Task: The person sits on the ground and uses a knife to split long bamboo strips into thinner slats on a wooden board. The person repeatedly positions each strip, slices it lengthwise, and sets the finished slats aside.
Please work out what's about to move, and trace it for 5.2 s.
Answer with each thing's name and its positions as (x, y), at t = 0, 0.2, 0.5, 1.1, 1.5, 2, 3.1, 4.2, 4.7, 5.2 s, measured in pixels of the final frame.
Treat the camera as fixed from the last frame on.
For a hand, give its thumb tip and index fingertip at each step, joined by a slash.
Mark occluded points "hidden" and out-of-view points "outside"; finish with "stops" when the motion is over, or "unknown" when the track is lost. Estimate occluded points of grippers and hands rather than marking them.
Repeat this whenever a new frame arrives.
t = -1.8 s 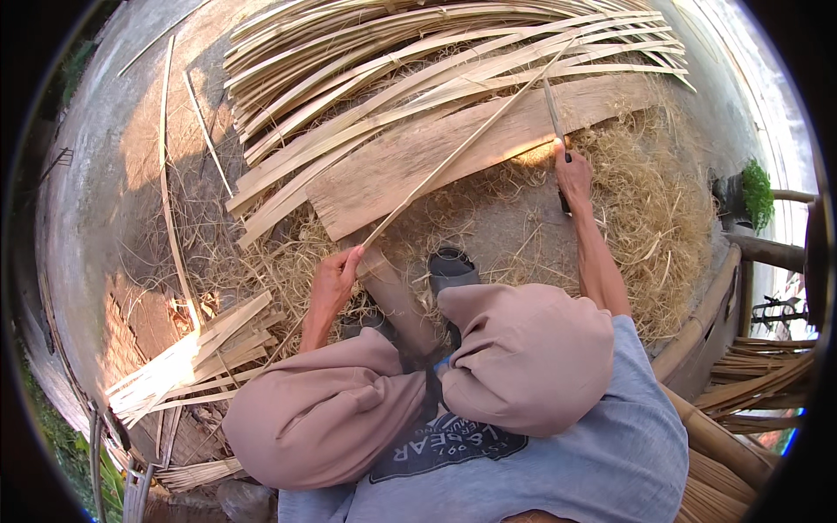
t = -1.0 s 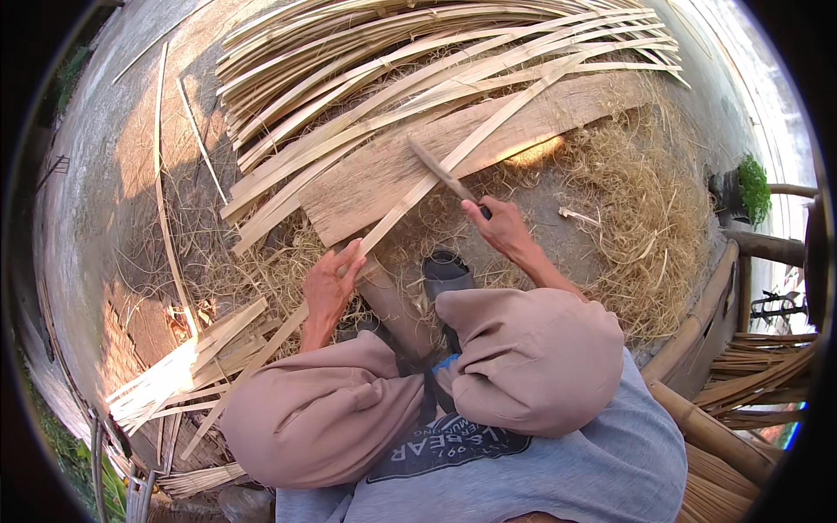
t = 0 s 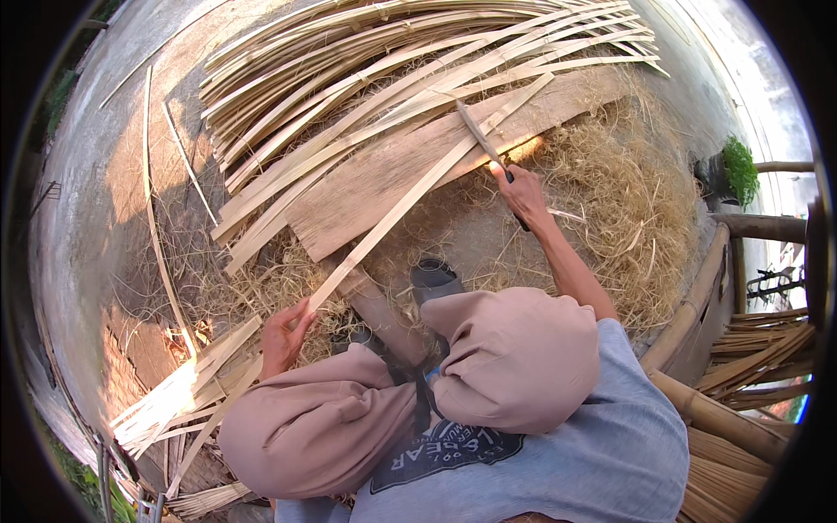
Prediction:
knife with black handle: (488, 149) (522, 147) (564, 137) (478, 156) (489, 158) (511, 143) (503, 148) (397, 249) (403, 233) (383, 266)
long pale bamboo strip: (345, 269) (344, 275) (340, 272) (361, 249) (343, 270) (302, 275) (306, 275) (338, 244) stops
left hand: (311, 317)/(305, 301) (302, 326)/(295, 310) (294, 331)/(287, 315) (346, 275)/(332, 284) (297, 324)/(284, 331) (253, 321)/(242, 317) (273, 324)/(265, 307) (325, 275)/(314, 269) (327, 273)/(315, 263) (328, 273)/(313, 262)
right hand: (491, 175)/(507, 189) (516, 158)/(526, 181) (557, 142)/(561, 171) (492, 181)/(512, 198) (500, 180)/(519, 198) (509, 154)/(519, 178) (496, 161)/(512, 186) (414, 258)/(429, 273) (420, 245)/(435, 266) (404, 269)/(421, 284)

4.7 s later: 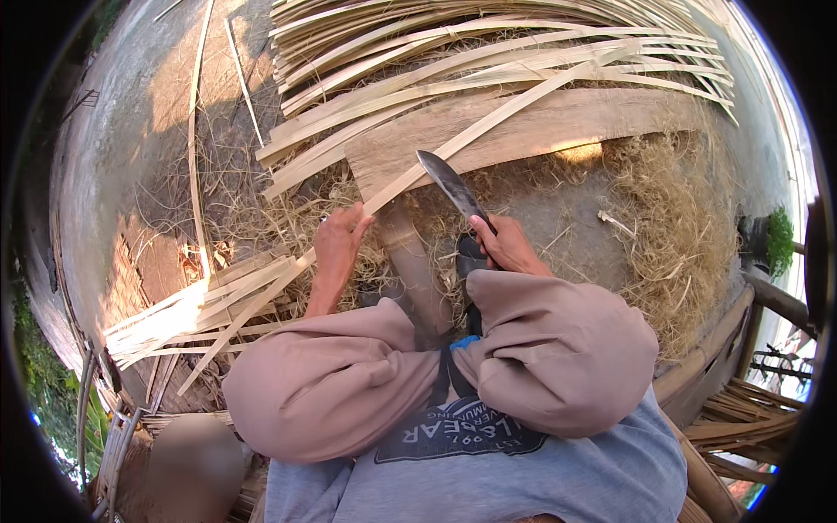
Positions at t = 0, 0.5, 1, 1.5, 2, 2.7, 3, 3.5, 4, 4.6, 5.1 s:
knife with black handle: (460, 197) (432, 226) (460, 193) (468, 187) (532, 154) (552, 137) (574, 135) (575, 152) (578, 144) (592, 141) (599, 155)
long pale bamboo strip: (391, 191) (392, 192) (389, 193) (389, 193) (374, 219) (376, 214) (354, 247) (368, 240) (349, 244) (348, 243) (367, 230)
left hand: (371, 220)/(359, 207) (371, 220)/(358, 206) (372, 220)/(359, 208) (371, 219)/(359, 206) (346, 243)/(341, 239) (333, 240)/(316, 265) (342, 249)/(331, 249) (406, 213)/(387, 246) (382, 224)/(362, 255) (378, 231)/(367, 236) (387, 229)/(384, 201)
right hand: (475, 214)/(483, 239) (453, 235)/(465, 254) (469, 215)/(478, 242) (471, 208)/(470, 236) (530, 161)/(532, 187) (550, 174)/(566, 158) (573, 157)/(584, 168) (553, 177)/(558, 198) (572, 168)/(579, 192) (587, 156)/(589, 179) (600, 160)/(581, 178)

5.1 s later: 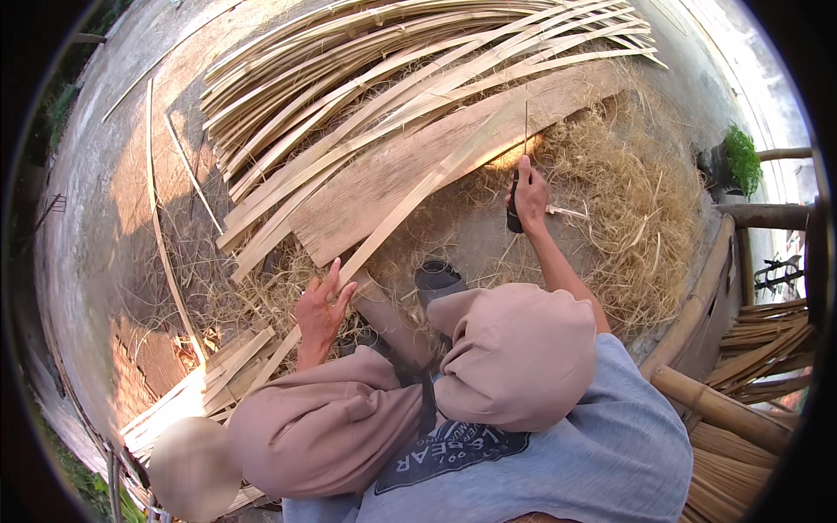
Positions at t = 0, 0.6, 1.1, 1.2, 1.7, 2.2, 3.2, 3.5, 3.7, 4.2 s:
knife with black handle: (524, 152) (416, 217) (518, 121) (446, 157) (460, 156) (421, 195) (523, 139) (476, 156) (489, 154) (496, 151)
long pale bamboo strip: (327, 290) (328, 298) (314, 321) (313, 321) (312, 325) (315, 306) (311, 306) (319, 309) stops
left hand: (344, 285)/(334, 260) (349, 278)/(341, 288) (336, 294)/(332, 306) (333, 298)/(331, 316) (333, 301)/(328, 319) (345, 279)/(333, 266) (338, 279)/(330, 272) (347, 283)/(333, 276) stops
right hand: (526, 156)/(515, 180) (437, 243)/(458, 240) (504, 143)/(518, 167) (470, 172)/(493, 190) (482, 171)/(501, 185) (437, 220)/(455, 229) (518, 157)/(534, 178) (482, 187)/(504, 201) (490, 184)/(512, 198) (503, 179)/(522, 194)

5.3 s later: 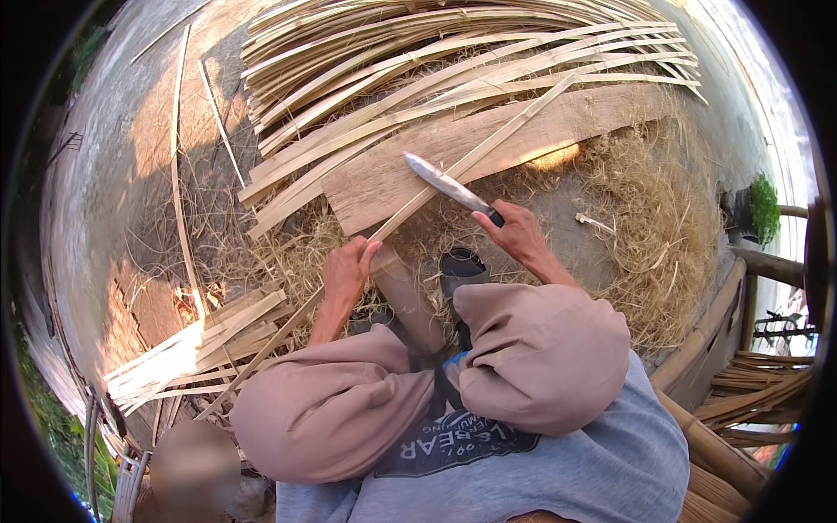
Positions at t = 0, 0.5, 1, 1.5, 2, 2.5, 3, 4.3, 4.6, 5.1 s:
knife with black handle: (456, 191) (505, 154) (552, 142) (415, 234) (553, 149) (568, 135) (561, 172) (574, 154) (573, 157) (585, 175)
long pale bamboo strip: (370, 243) (360, 251) (363, 249) (364, 248) (333, 280) (303, 298) (212, 361) hidden hidden hidden
long pale bamboo strip: (430, 106) (430, 106) (430, 106) (430, 106) (430, 106) (430, 106) (430, 106) (439, 106) (483, 103) (500, 118)
left hand: (383, 241)/(370, 253) (346, 268)/(337, 280) (358, 265)/(346, 254) (359, 262)/(348, 271) (321, 297)/(311, 310) (276, 331)/(274, 351) (165, 369)/(176, 365) (295, 176)/(285, 160) (305, 177)/(294, 161) (336, 227)/(329, 196)
right hand: (483, 219)/(503, 222) (521, 183)/(539, 195) (554, 166)/(564, 182) (450, 245)/(473, 246) (543, 171)/(554, 194) (576, 151)/(590, 163) (390, 257)/(421, 247) (570, 196)/(592, 186) (572, 194)/(588, 191) (568, 197)/(568, 206)

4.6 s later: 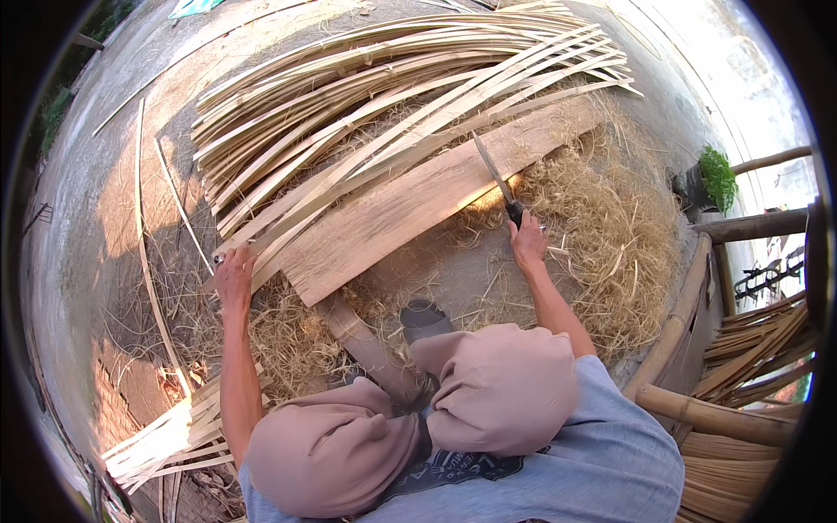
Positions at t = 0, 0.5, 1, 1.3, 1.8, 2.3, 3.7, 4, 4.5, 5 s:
knife with black handle: (502, 187) (514, 203) (490, 183) (392, 281) (433, 217) (505, 177) (488, 170) (537, 166) (550, 163) (569, 169)
long pale bamboo strip: (407, 158) (420, 171) (450, 183) (449, 184) (432, 203) (414, 231) (410, 241) (395, 263) (386, 276) (397, 231)
left hand: (257, 261)/(245, 247) (291, 306)/(280, 279) (338, 326)/(329, 324) (340, 308)/(328, 330) (320, 349)/(313, 371) (280, 392)/(276, 412) (268, 388)/(262, 404) (246, 408)/(246, 427) (236, 414)/(233, 432) (257, 365)/(256, 383)
right hand: (509, 222)/(524, 214) (504, 228)/(507, 236) (487, 205)/(504, 215) (430, 272)/(450, 272) (462, 231)/(480, 241) (497, 201)/(510, 217) (486, 199)/(499, 210) (525, 189)/(537, 204) (543, 174)/(548, 197) (560, 172)/(558, 197)

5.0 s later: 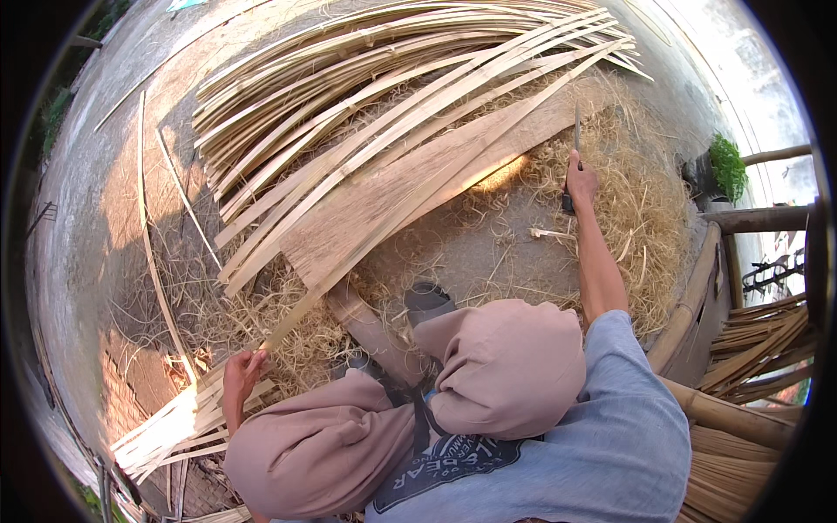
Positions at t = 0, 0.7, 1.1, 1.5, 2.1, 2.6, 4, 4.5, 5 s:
knife with black handle: (577, 152) (523, 169) (459, 181) (417, 241) (527, 155) (532, 156) (517, 145) (578, 137) (515, 156)
long pale bamboo strip: (402, 213) (468, 159) (463, 171) (465, 164) (471, 161) (471, 155) (446, 188) (427, 207) (442, 193)
left hand: (262, 350)/(260, 368) (347, 287)/(339, 309) (337, 300)/(332, 327) (353, 282)/(346, 310) (358, 289)/(350, 297) (363, 288)/(355, 278) (344, 321)/(334, 329) (310, 361)/(302, 368) (333, 312)/(329, 335)
right hand: (567, 154)/(565, 180) (526, 189)/(532, 207) (462, 205)/(477, 222) (439, 258)/(460, 260) (511, 172)/(518, 196) (513, 172)/(523, 195) (508, 177)/(529, 194) (570, 136)/(576, 161) (513, 170)/(522, 193)

